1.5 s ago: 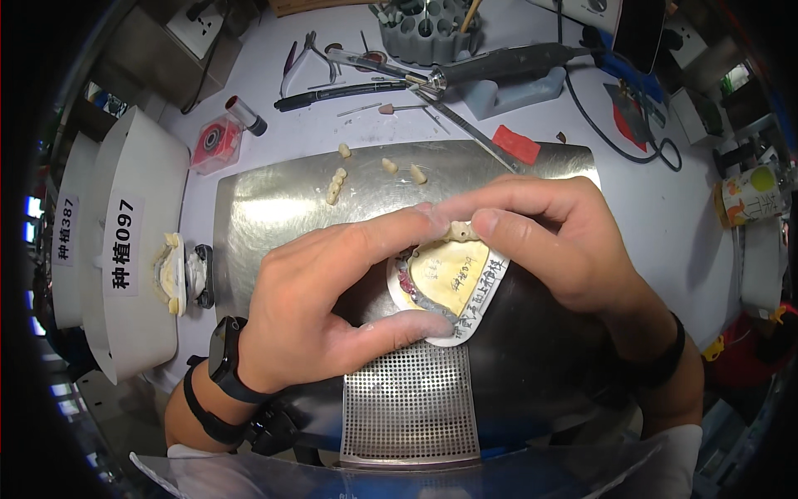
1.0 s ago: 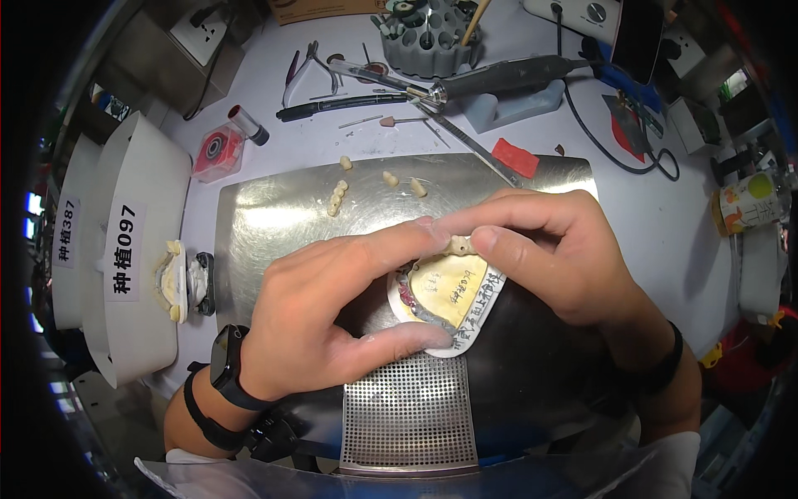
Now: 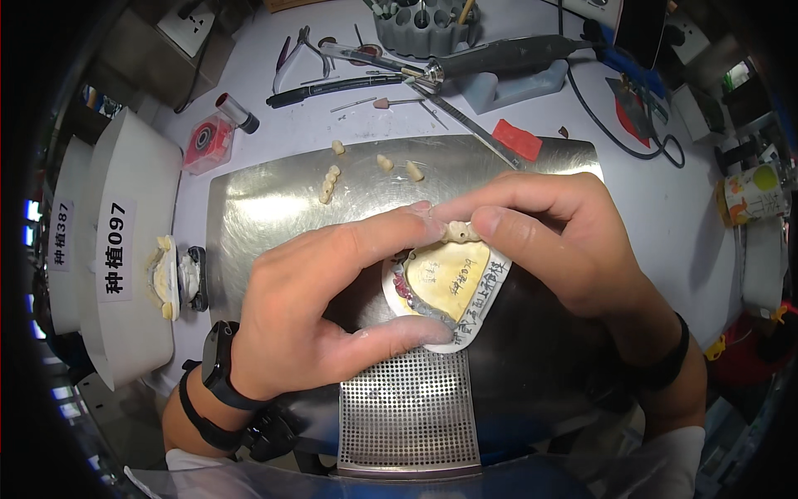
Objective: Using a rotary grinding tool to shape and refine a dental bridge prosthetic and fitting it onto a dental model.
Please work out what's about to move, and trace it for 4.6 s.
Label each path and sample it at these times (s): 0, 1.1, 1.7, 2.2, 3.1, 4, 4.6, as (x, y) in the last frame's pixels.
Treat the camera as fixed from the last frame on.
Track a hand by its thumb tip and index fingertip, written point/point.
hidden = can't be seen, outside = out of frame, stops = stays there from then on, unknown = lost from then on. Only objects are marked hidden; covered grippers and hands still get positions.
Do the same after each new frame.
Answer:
plaster dental model: (446, 283) (445, 286) (410, 301) (428, 311) (426, 311) (440, 288) (435, 293)
ivory dental bridge: (460, 232) (461, 232) (407, 200) (428, 220) (425, 221) (449, 230) (440, 237)
left hand: (431, 343)/(422, 227) (432, 351)/(427, 221) (399, 471)/(361, 176) unknown
right hand: (491, 227)/(447, 221) (492, 225)/(451, 218) (466, 324)/(452, 176) (454, 313)/(471, 194) (451, 309)/(472, 190) (449, 335)/(439, 193) (465, 321)/(460, 225)

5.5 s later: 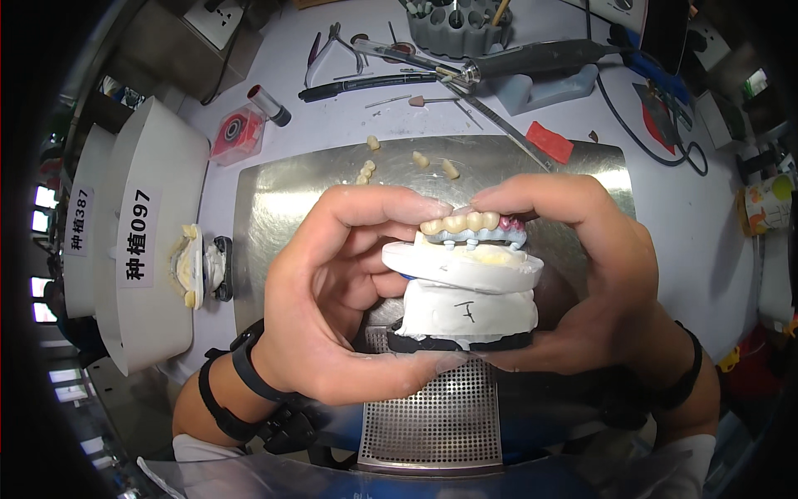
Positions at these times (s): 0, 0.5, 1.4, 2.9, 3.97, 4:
right hand: (481, 336)/(502, 195) (490, 352)/(507, 191) stops

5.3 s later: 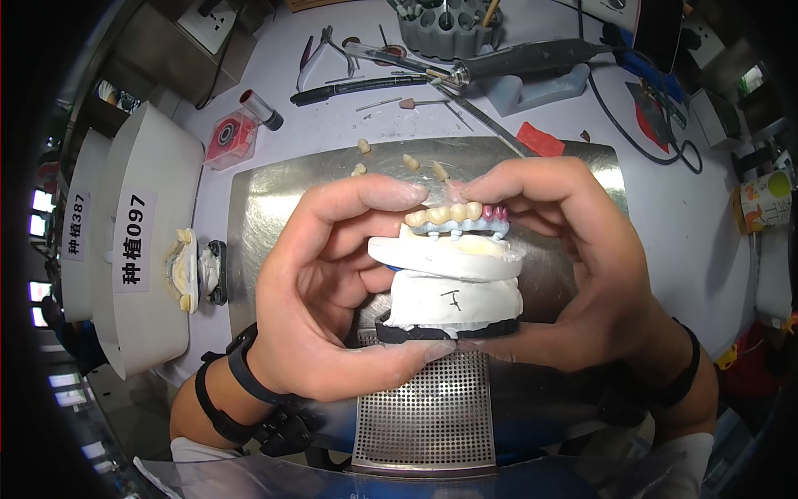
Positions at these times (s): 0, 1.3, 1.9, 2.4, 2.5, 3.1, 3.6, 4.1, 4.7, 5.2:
plaster dental model: (449, 277) (461, 264) (438, 263) (444, 214) (448, 212) (450, 211) (438, 210) (441, 203) stops
ivory dental bridge: (444, 215) (443, 308) (388, 251) (365, 229) (368, 226) (381, 230) (394, 243) (419, 252) (430, 260) (444, 284)
rotary grinding handpiece: (521, 60) (521, 60) (521, 60) (521, 60) (521, 60) (521, 60) (521, 60) (526, 58) (597, 301) (576, 344)
left hand: (430, 371)/(398, 179) (428, 320)/(447, 276) (391, 286)/(387, 221) (338, 261)/(342, 183) (338, 252)/(341, 178) (339, 236)/(352, 178) (367, 265)/(363, 202) (403, 278)/(409, 216) (415, 277)/(402, 217) (430, 302)/(418, 239)
right hand: (478, 344)/(484, 188) (491, 317)/(455, 192) (491, 304)/(454, 192) (497, 266)/(482, 157) (499, 265)/(482, 156) (501, 262)/(483, 157) (509, 260)/(488, 154) (568, 39)/(534, 76) (573, 368)/(568, 249) (525, 399)/(547, 297)

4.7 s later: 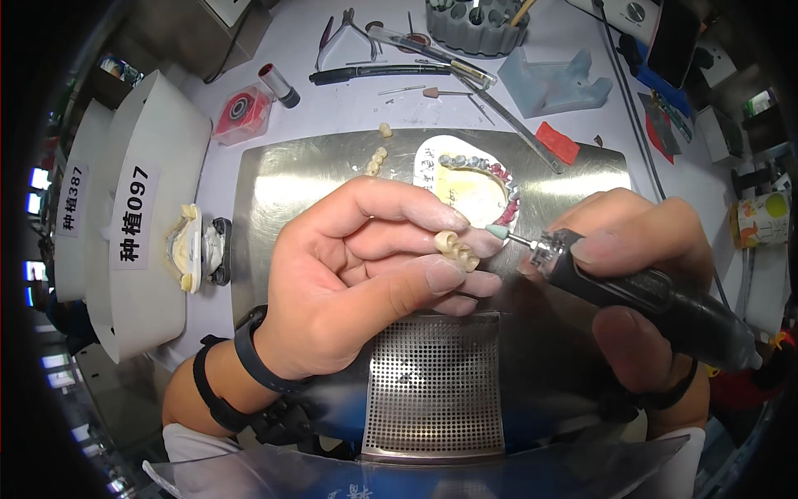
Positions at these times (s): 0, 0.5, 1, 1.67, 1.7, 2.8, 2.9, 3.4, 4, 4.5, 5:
ivory dental bridge: (456, 251) (468, 275) (215, 260) (359, 300) (407, 261) (469, 272) stops
rotary grinding handpiece: (636, 291) (594, 329) (647, 277) (642, 275) (639, 274) (549, 360) (564, 350) (559, 356) (581, 348) (585, 364) (582, 360)
left hand: (441, 266)/(430, 207) (453, 292)/(444, 230) (178, 338)/(137, 231) (323, 340)/(360, 234) (380, 300)/(410, 197) (460, 298)/(451, 226) (458, 297)/(449, 225) (458, 304)/(453, 235) (460, 305)/(455, 236) (467, 303)/(461, 231) (467, 300)/(448, 232)
right hand: (597, 354)/(594, 247) (553, 384)/(573, 291) (628, 246)/(597, 181) (597, 240)/(567, 178) (596, 239)/(565, 176) (559, 354)/(579, 272) (557, 336)/(571, 262) (537, 337)/(575, 257) (537, 346)/(567, 283) (552, 354)/(582, 285) (562, 339)/(587, 269)

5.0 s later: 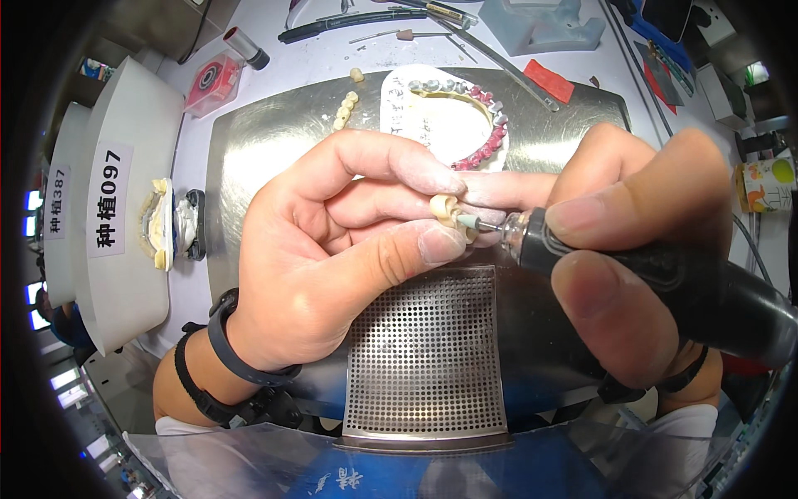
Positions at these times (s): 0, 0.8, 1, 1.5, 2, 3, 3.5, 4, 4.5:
ivory dental bridge: (450, 213) (444, 215) (445, 218) (449, 218) (448, 213) (468, 151) (482, 158) (466, 159) (458, 173)
rotary grinding handpiece: (648, 278) (635, 279) (636, 287) (665, 285) (643, 280) (688, 124) (683, 129) (684, 91) (683, 101)
left hand: (450, 242)/(421, 161) (445, 249)/(422, 165) (443, 250)/(421, 168) (444, 248)/(422, 166) (436, 251)/(424, 177) (420, 194)/(444, 149) (433, 198)/(463, 156) (416, 227)/(454, 162) (439, 188)/(476, 133)
right hand: (579, 276)/(601, 182) (537, 355)/(576, 209) (540, 318)/(569, 219) (589, 305)/(614, 194) (546, 284)/(578, 194) (638, 68)/(606, 67) (622, 73)/(590, 63) (637, 37)/(612, 58) (631, 31)/(597, 56)

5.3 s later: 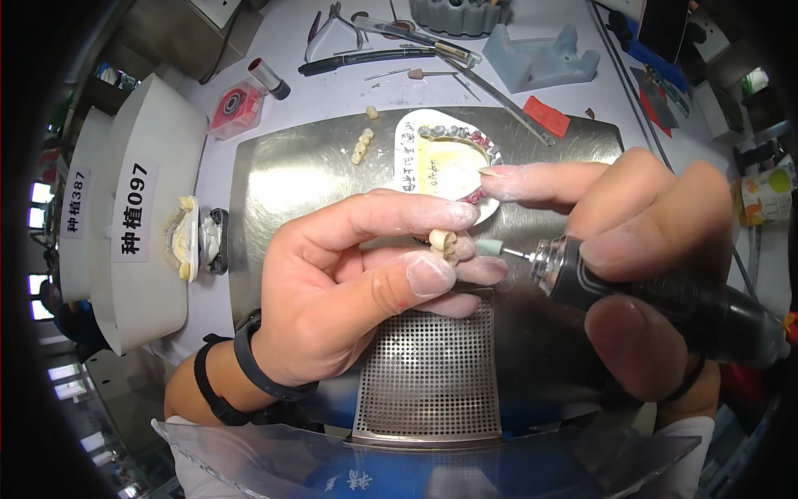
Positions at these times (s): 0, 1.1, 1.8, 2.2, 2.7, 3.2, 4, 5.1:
ivory dental bridge: (443, 245) (457, 260) (457, 262) (460, 258) (453, 259) (452, 258) (455, 255) (452, 244)
rotary grinding handpiece: (655, 301) (628, 319) (631, 312) (631, 318) (624, 332) (614, 330) (626, 318) (633, 323)
left hand: (438, 266)/(457, 195) (447, 297)/(455, 249) (449, 303)/(459, 251) (445, 293)/(460, 238) (446, 289)/(450, 234) (445, 288)/(446, 232) (448, 293)/(445, 234) (428, 284)/(438, 198)
right hand: (611, 339)/(631, 225) (551, 312)/(576, 239) (548, 333)/(582, 246) (536, 324)/(571, 257) (500, 316)/(514, 264) (495, 321)/(487, 282) (512, 310)/(543, 252) (552, 342)/(584, 250)

